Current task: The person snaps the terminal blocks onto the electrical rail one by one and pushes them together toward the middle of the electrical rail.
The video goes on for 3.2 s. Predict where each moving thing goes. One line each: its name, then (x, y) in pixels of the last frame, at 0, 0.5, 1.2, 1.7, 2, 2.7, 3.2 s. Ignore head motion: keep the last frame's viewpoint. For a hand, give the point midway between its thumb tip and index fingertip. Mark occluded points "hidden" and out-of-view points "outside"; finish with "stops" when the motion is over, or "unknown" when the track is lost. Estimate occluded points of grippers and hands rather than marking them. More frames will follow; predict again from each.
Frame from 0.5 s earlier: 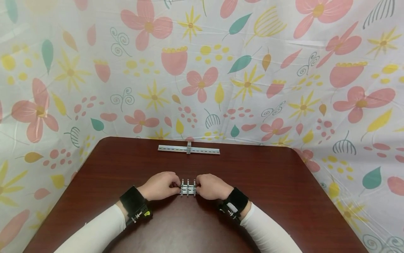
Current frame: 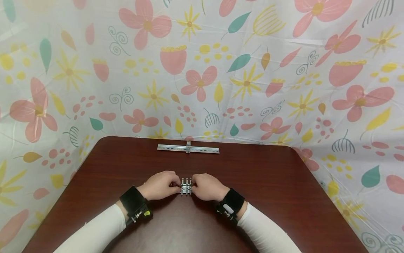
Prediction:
slotted metal rail: (181, 189) (181, 189) (181, 189) (181, 189) (181, 189) (182, 186) (185, 176)
grey terminal block: (182, 186) (184, 187) (185, 186) (185, 187) (185, 187) (185, 184) (187, 174)
grey terminal block: (187, 186) (187, 187) (186, 186) (187, 187) (187, 187) (187, 184) (188, 174)
grey terminal block: (191, 186) (189, 187) (188, 186) (188, 187) (188, 187) (189, 184) (190, 174)
left hand: (186, 190) (188, 191) (188, 191) (166, 188) (155, 190) (156, 185) (160, 175)
right hand: (199, 188) (196, 189) (196, 189) (209, 188) (217, 191) (221, 189) (222, 180)

